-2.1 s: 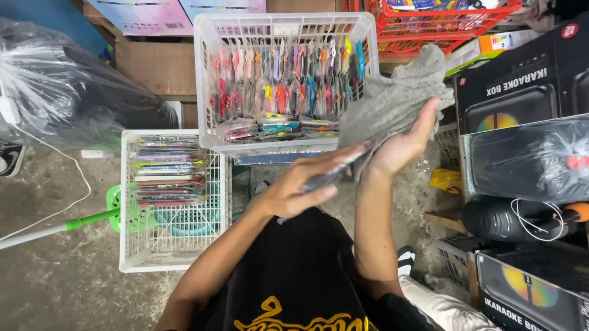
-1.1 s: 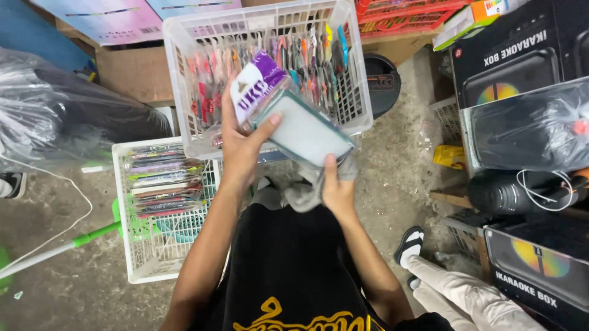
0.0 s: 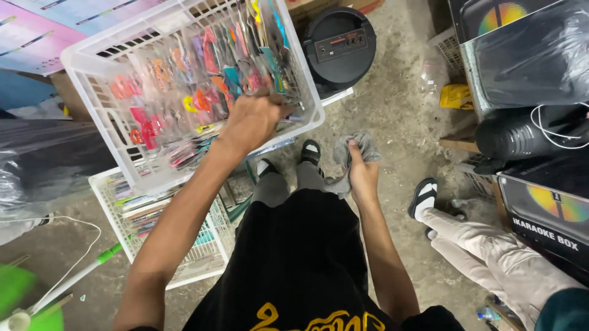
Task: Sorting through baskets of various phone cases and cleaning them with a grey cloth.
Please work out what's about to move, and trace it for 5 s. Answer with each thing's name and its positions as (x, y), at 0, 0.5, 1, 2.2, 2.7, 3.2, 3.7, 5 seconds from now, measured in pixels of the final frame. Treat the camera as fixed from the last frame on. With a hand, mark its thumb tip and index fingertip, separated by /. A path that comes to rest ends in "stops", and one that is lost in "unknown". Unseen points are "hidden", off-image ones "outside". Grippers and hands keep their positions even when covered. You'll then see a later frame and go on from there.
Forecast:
grey cloth: (352, 158) (357, 152) (351, 150) (343, 151) (325, 145) (324, 143) (324, 154) (277, 178)
dark green phone case in purple-topped packet: (289, 110) (293, 117) (282, 135) (285, 124) (285, 121) (286, 117) (286, 114) (291, 105)
left hand: (276, 115)/(289, 110) (288, 114)/(277, 118) (285, 115)/(286, 119) (281, 120)/(284, 114) (304, 114)/(297, 116) (309, 114)/(301, 115) (257, 120)/(267, 106) (174, 223)/(172, 221)
right hand: (352, 140)/(350, 145) (357, 134)/(356, 138) (351, 132)/(351, 135) (341, 133)/(339, 137) (313, 119)/(316, 120) (311, 117)/(312, 121) (317, 129)/(317, 125) (290, 168)/(285, 168)

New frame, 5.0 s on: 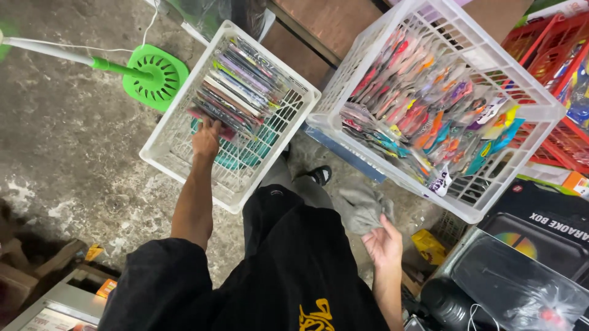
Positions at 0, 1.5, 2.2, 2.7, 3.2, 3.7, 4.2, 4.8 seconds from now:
grey cloth: (363, 208) (418, 244) (414, 246) (414, 244) (452, 244) (446, 251) (486, 275) (515, 237)
red phone case in clear silicon packet: (214, 124) (423, 197) (459, 199) (471, 200) (470, 196) (522, 242) (523, 280) (492, 261)
left hand: (218, 129)/(218, 126) (440, 164)/(462, 177) (462, 175)/(491, 183) (442, 174)/(491, 202) (433, 202)/(459, 209) (498, 240)/(532, 206) (505, 312)/(542, 251) (486, 313)/(532, 275)
right hand: (384, 216)/(377, 210) (389, 255)/(398, 241) (378, 259)/(385, 247) (379, 253)/(386, 239) (410, 252)/(425, 231) (407, 260)/(421, 244) (442, 285)/(466, 254) (505, 276)/(485, 228)

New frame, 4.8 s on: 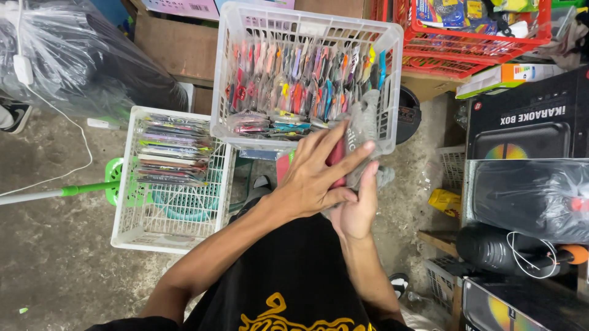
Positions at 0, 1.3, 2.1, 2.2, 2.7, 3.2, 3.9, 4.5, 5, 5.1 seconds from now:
grey cloth: (368, 129) (362, 129) (322, 187) (318, 192) (309, 169) (348, 161) (331, 150) (309, 160) (318, 140) (322, 136)
red phone case in clear silicon packet: (333, 154) (301, 176) (288, 143) (304, 135) (300, 102) (276, 109) (307, 113) (310, 101) (318, 95) (322, 96)
left hand: (357, 200)/(368, 147) (284, 130)/(327, 127) (255, 94)/(291, 98) (256, 96)/(288, 87) (304, 130)/(312, 108) (235, 96)/(300, 91) (285, 103)/(318, 98) (269, 95)/(330, 93) (296, 115)/(338, 111) (295, 141)/(308, 121)
right hand: (376, 164)/(352, 137) (399, 128)/(374, 108) (309, 170)/(306, 155) (318, 165)/(317, 148) (290, 170)/(295, 145) (388, 152)/(368, 135) (303, 165)/(314, 143) (286, 180)/(287, 163) (286, 158)/(289, 139) (289, 152)/(292, 135)

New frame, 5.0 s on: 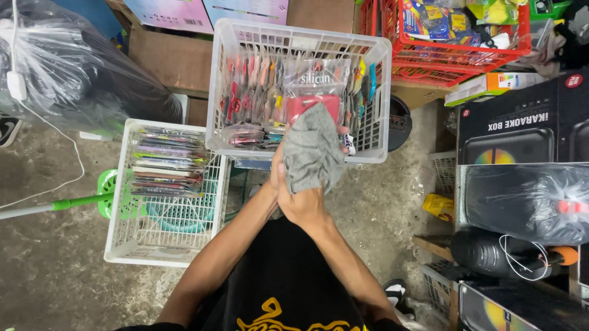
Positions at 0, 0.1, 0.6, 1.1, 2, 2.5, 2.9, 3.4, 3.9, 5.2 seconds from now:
grey cloth: (313, 149) (316, 145) (307, 151) (314, 136) (373, 113) (401, 151) (382, 171) (381, 185) (379, 184) (377, 167)
red phone case in clear silicon packet: (311, 105) (315, 106) (310, 114) (325, 102) (332, 164) (334, 116) (366, 101) (361, 113) (359, 132) (354, 142)
left hand: (290, 125)/(331, 120) (291, 150)/(302, 130) (272, 109)/(314, 100) (280, 129)/(307, 111) (349, 185)/(356, 137) (346, 106)/(345, 92) (373, 85)/(364, 65) (352, 104)/(353, 72) (359, 146)/(366, 126) (363, 117)/(357, 115)
right hand: (281, 167)/(284, 149) (285, 161)/(287, 144) (277, 168)/(281, 148) (285, 154)/(280, 132) (381, 119)/(361, 135) (429, 148)/(422, 138) (412, 174)/(408, 170) (404, 182)/(394, 178) (404, 179)/(394, 176) (387, 158)/(378, 161)

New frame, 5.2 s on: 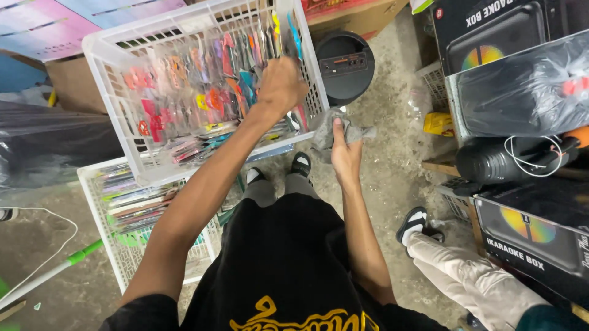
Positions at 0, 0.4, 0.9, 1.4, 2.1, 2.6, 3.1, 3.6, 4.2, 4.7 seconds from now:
grey cloth: (333, 132) (334, 130) (333, 129) (337, 131) (336, 128) (339, 127) (344, 127) (345, 126) (347, 128) (339, 126)
left hand: (297, 82)/(291, 82) (305, 88)/(305, 80) (291, 123)/(294, 114) (303, 130)/(296, 122) (296, 120)/(290, 119) (292, 122)/(286, 121) (294, 131)/(292, 127) (299, 133)/(297, 130) (311, 121)/(310, 120) (296, 107)/(292, 105)
right hand: (339, 120)/(333, 125) (337, 120)/(331, 124) (334, 118)/(330, 123) (333, 122)/(330, 134) (330, 122)/(327, 133) (330, 124)/(327, 128) (329, 123)/(327, 123) (326, 126)/(328, 128) (327, 125)/(329, 128) (321, 125)/(325, 127)

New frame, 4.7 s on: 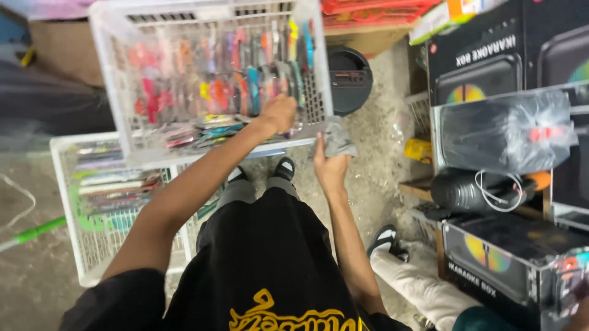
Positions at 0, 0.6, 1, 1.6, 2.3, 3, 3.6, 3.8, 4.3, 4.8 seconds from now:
grey cloth: (337, 137) (307, 159) (262, 163) (257, 182) (253, 182) (251, 189) (288, 167) (272, 183) (251, 192) (250, 186)
black-rimmed clear phone case in packet: hidden hidden (118, 202) (123, 207) (94, 237) (208, 145) (183, 146) (205, 145) (238, 135) (233, 139)
left hand: (292, 112)/(288, 110) (82, 178)/(89, 179) (119, 197)/(118, 201) (120, 203)/(118, 202) (84, 241)/(78, 231) (151, 217)/(181, 149) (129, 138)/(196, 117) (167, 135)/(228, 121) (184, 143)/(259, 139) (189, 151)/(263, 153)
right hand: (319, 134)/(322, 136) (306, 141)/(315, 128) (266, 160)/(275, 135) (266, 170)/(268, 160) (259, 172)/(257, 165) (251, 169)/(253, 155) (316, 165)/(297, 152) (249, 213)/(250, 185) (231, 218)/(227, 199) (225, 213)/(223, 193)

